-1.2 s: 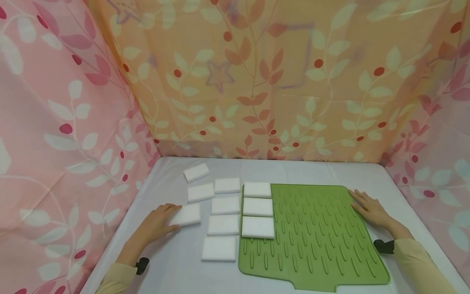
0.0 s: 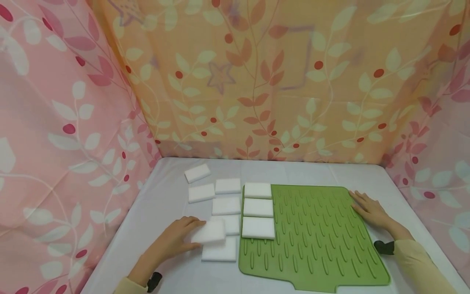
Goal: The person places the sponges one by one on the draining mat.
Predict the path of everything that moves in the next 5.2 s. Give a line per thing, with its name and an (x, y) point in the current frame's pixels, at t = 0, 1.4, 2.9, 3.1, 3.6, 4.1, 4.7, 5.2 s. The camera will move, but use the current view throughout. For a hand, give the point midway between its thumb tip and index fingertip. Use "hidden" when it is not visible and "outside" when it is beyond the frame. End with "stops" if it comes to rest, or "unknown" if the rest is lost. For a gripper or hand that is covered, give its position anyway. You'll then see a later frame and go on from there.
white rectangular sponge: (208, 232) (251, 249) (258, 252) stops
left hand: (202, 236) (245, 253) (252, 257) (249, 256) (236, 255) (227, 255) (223, 252) (221, 251)

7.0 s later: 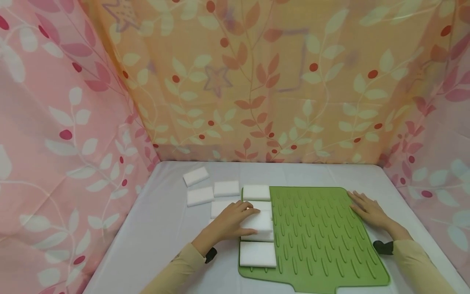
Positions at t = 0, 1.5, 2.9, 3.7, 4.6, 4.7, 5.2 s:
white rectangular sponge: (256, 220) (285, 195) (291, 192) stops
left hand: (258, 224) (286, 198) (293, 192) (292, 194) (277, 186) (273, 186) (252, 187)

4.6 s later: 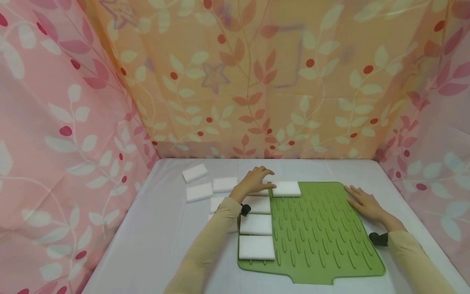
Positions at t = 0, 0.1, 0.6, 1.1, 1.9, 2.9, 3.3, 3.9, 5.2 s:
white rectangular sponge: (199, 192) (199, 192) (199, 192) (199, 192) (200, 190) (200, 188) (201, 185) (213, 183) (261, 188)
left hand: (275, 181) (271, 181) (250, 182) (227, 183) (204, 189) (197, 189) (199, 186) (212, 185) (262, 189)

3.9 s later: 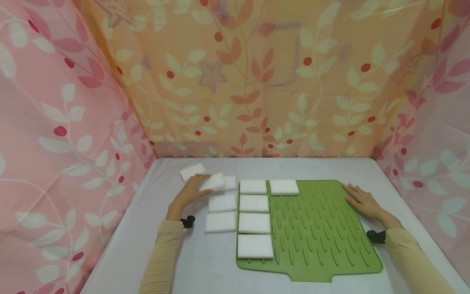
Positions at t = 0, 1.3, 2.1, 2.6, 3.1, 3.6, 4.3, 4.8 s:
white rectangular sponge: (211, 183) (259, 187) (285, 196) (290, 199) (290, 202) stops
left hand: (210, 185) (260, 188) (285, 197) (290, 200) (292, 204) (291, 206) (290, 203) (278, 198)

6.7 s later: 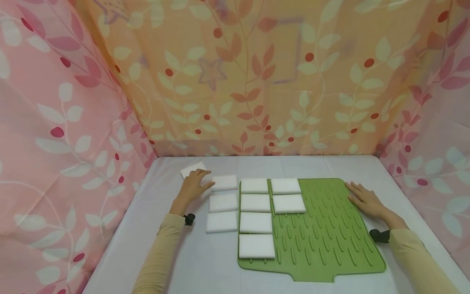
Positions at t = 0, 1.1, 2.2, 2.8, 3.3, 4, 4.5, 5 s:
white rectangular sponge: (193, 170) (195, 171) (197, 172) (200, 174) (202, 176) (215, 181) (225, 187) (240, 193)
left hand: (211, 178) (194, 172) (192, 174) (196, 177) (199, 178) (212, 184) (224, 189) (237, 194)

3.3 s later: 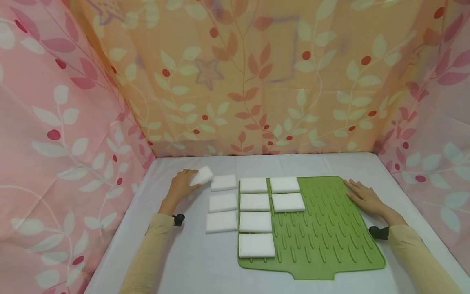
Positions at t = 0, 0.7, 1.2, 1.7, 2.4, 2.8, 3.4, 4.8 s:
white rectangular sponge: (201, 176) (213, 181) (224, 186) (239, 192) (258, 200) (272, 206) (289, 216) (296, 224)
left hand: (198, 179) (211, 184) (223, 189) (236, 194) (256, 202) (270, 208) (288, 218) (296, 227)

